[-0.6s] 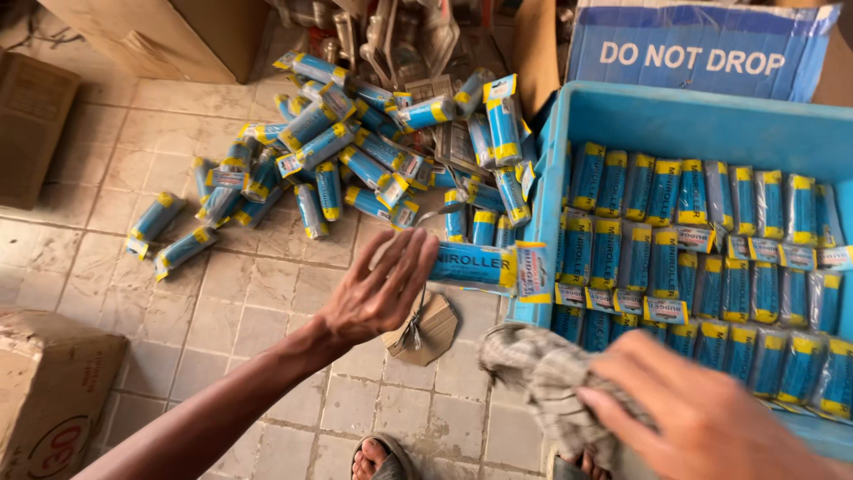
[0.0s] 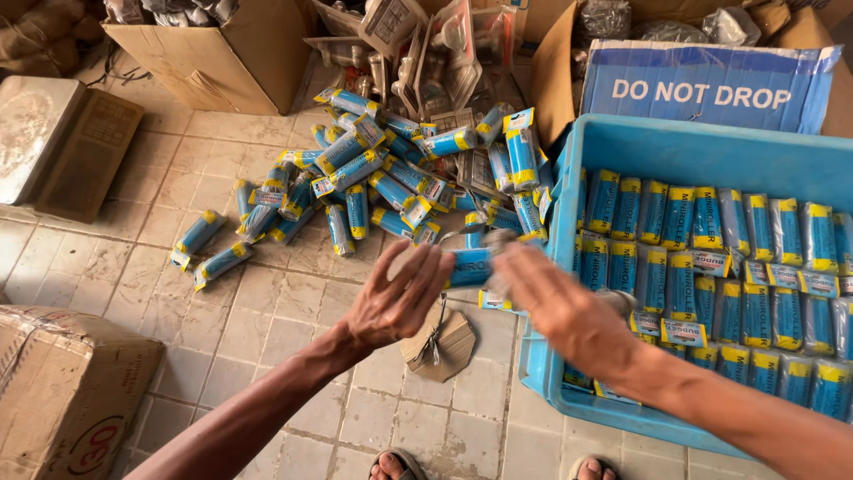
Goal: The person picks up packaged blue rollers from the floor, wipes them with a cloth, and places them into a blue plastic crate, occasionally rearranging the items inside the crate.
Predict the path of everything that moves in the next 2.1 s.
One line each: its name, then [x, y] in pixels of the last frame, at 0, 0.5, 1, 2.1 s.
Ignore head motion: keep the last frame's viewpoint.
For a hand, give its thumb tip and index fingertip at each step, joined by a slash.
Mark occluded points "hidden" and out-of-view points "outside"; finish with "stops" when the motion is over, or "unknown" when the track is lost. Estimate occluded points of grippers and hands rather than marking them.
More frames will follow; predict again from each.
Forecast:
packaged blue mini roller: [473, 267] [479, 280] [476, 283] [441, 246]
grey checked cloth: [509, 264] [532, 288] [546, 278] [555, 297]
left hand: [435, 276]/[451, 259] [428, 284]/[445, 271] [420, 289]/[439, 275] [380, 253]/[399, 238]
right hand: [508, 292]/[487, 267] [554, 290]/[523, 271] [578, 281]/[547, 249] [595, 292]/[582, 272]

